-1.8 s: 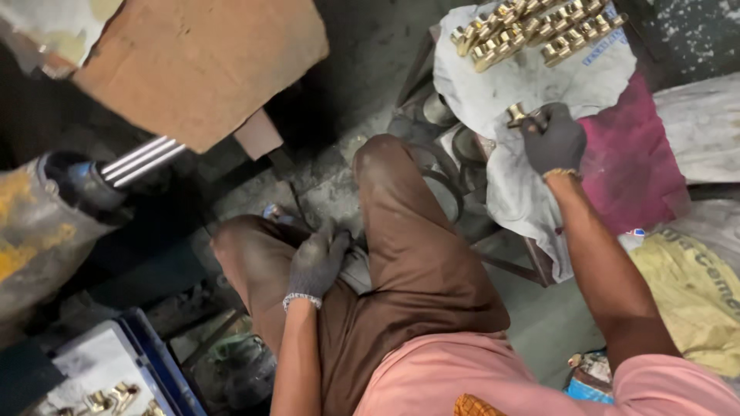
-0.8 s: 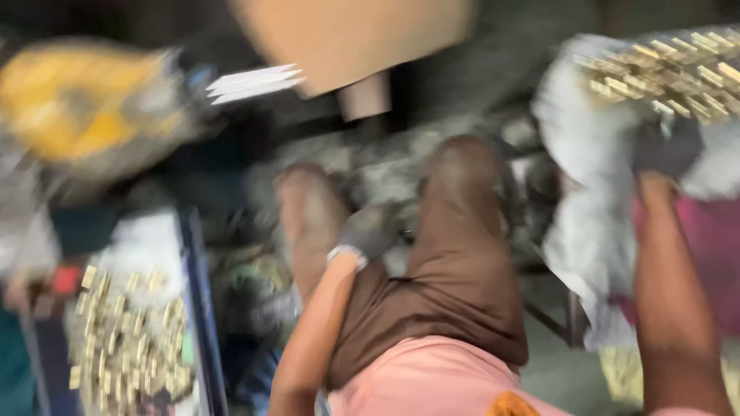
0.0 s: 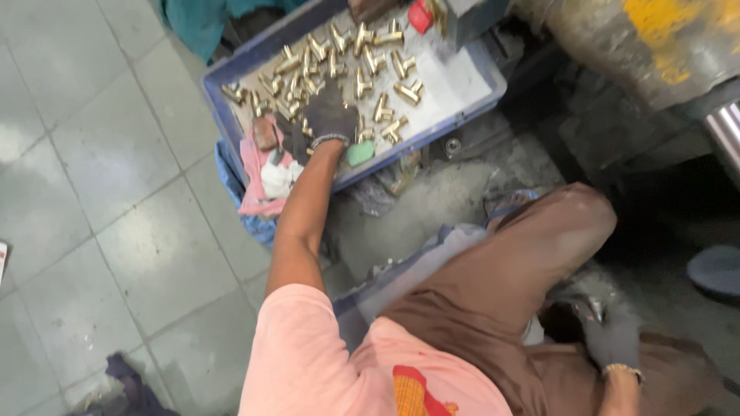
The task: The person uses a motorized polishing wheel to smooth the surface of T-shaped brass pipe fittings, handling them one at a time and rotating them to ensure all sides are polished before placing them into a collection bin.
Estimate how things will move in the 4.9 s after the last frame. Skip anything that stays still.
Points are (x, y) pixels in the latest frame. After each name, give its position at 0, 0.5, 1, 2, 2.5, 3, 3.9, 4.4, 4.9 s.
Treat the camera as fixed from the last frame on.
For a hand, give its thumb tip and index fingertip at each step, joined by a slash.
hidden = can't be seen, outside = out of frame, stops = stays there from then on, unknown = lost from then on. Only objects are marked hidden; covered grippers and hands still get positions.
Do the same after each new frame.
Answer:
brass T-shaped pipe fitting: hidden hidden (517, 216) (678, 337) (670, 326) (699, 375) (672, 332) (695, 345) (681, 351)
short steel holding rod: (594, 309) (600, 312) (635, 358) (706, 359) (663, 356) (720, 408) (673, 370) (668, 376) (662, 382)
left hand: (354, 104)/(333, 75) (328, 112)/(313, 99) (501, 238)/(508, 209) (676, 320)/(659, 327) (668, 308)/(652, 316) (681, 338)/(658, 342) (659, 319)/(646, 314) (689, 324)/(673, 335) (693, 329)/(676, 339)
right hand: (584, 310)/(598, 307) (588, 308)/(600, 308) (607, 340)/(643, 327) (691, 344)/(691, 346) (672, 332)/(676, 327) (722, 395)/outside (700, 337)/(687, 339) (681, 347)/(693, 350) (696, 350)/(673, 344)

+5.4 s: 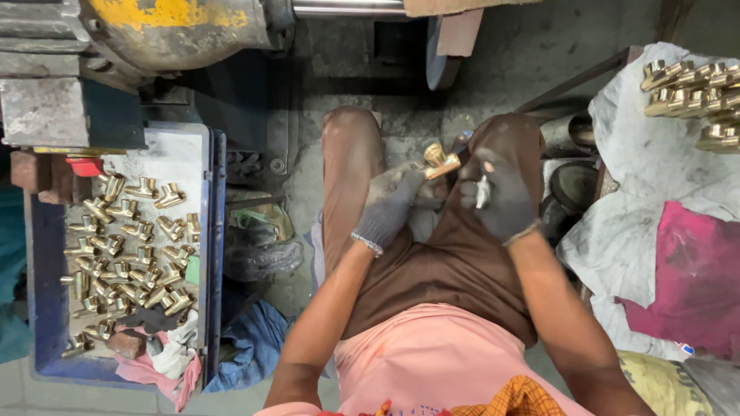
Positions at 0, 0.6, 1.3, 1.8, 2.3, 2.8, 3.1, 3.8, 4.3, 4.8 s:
brass T-shaped pipe fitting: (441, 164) (441, 161) (428, 96) (440, 104) (443, 98) (431, 101) (422, 94) (441, 97) (438, 100) (438, 104)
short steel holding rod: (482, 192) (475, 167) (452, 103) (463, 110) (467, 100) (470, 99) (472, 98) (476, 97) (473, 98) (460, 101)
left hand: (419, 175)/(427, 184) (411, 159)/(420, 149) (407, 84)/(412, 95) (417, 95)/(422, 96) (423, 106)/(430, 76) (414, 82)/(415, 94) (408, 80)/(409, 98) (417, 90)/(417, 101) stops
right hand: (483, 172)/(476, 154) (466, 174)/(466, 153) (459, 98)/(462, 101) (470, 100)/(466, 105) (448, 113)/(450, 95) (444, 109)/(448, 103) (438, 102)/(443, 101) (465, 104)/(469, 92) (463, 100)/(468, 94) (467, 89)/(470, 94)

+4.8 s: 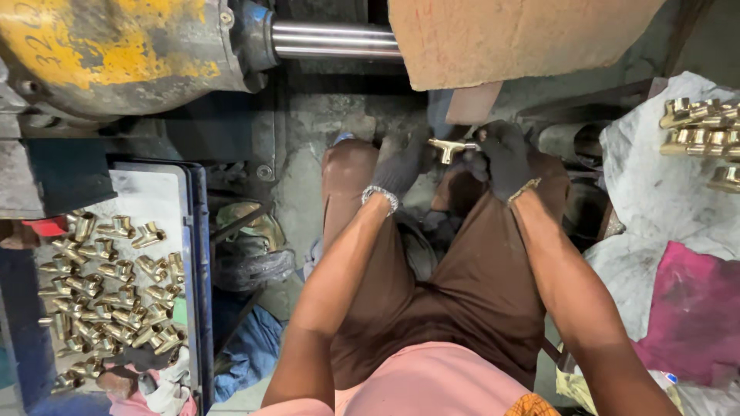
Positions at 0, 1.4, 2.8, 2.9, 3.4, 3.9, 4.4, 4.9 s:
brass T-shaped pipe fitting: (447, 148) (433, 146) (450, 206) (447, 217) (455, 232) (469, 214) (452, 143) (452, 200)
short steel holding rod: (472, 146) (462, 148) (473, 220) (481, 233) (522, 245) (499, 233) (489, 150) (482, 205)
left hand: (422, 134)/(429, 144) (409, 138)/(409, 133) (430, 199)/(429, 205) (425, 217)/(431, 213) (427, 229)/(434, 233) (439, 207)/(439, 220) (427, 146)/(428, 138) (430, 181)/(429, 180)
right hand: (480, 133)/(482, 138) (476, 132)/(464, 154) (478, 219)/(469, 211) (488, 242)/(485, 227) (491, 249)/(510, 229) (491, 234)/(491, 214) (476, 150)/(483, 141) (469, 216)/(465, 216)

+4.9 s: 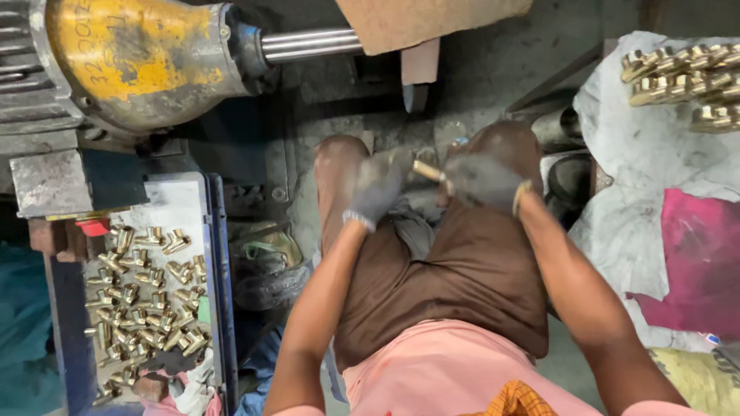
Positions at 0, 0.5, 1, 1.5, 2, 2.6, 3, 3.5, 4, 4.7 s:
brass T-shaped pipe fitting: (429, 171) (547, 154) (665, 137) (677, 104) hidden hidden hidden hidden hidden (714, 121)
brass T-shaped pipe fitting: (150, 277) (150, 277) (150, 277) (150, 277) (150, 277) (150, 277) (173, 261) (211, 235) (259, 201) (475, 189)
short steel holding rod: (454, 169) (453, 223) hidden hidden hidden (406, 173) (418, 172) (420, 164) (401, 189) (507, 211)
left hand: (405, 154)/(407, 158) (452, 214)/(449, 215) (404, 185)/(408, 176) (410, 189)/(405, 181) (396, 214)/(394, 197) (144, 282)/(100, 291) (142, 280)/(119, 292) (125, 295)/(111, 312) (230, 230)/(241, 217) (446, 204)/(455, 193)
right hand: (447, 183)/(445, 185) (447, 226)/(446, 210) (629, 142)/(648, 135) (658, 117)/(676, 111) (624, 108)/(632, 91) (396, 187)/(408, 172) (408, 185)/(421, 173) (413, 179)/(419, 164) (382, 197)/(376, 176) (479, 196)/(472, 177)

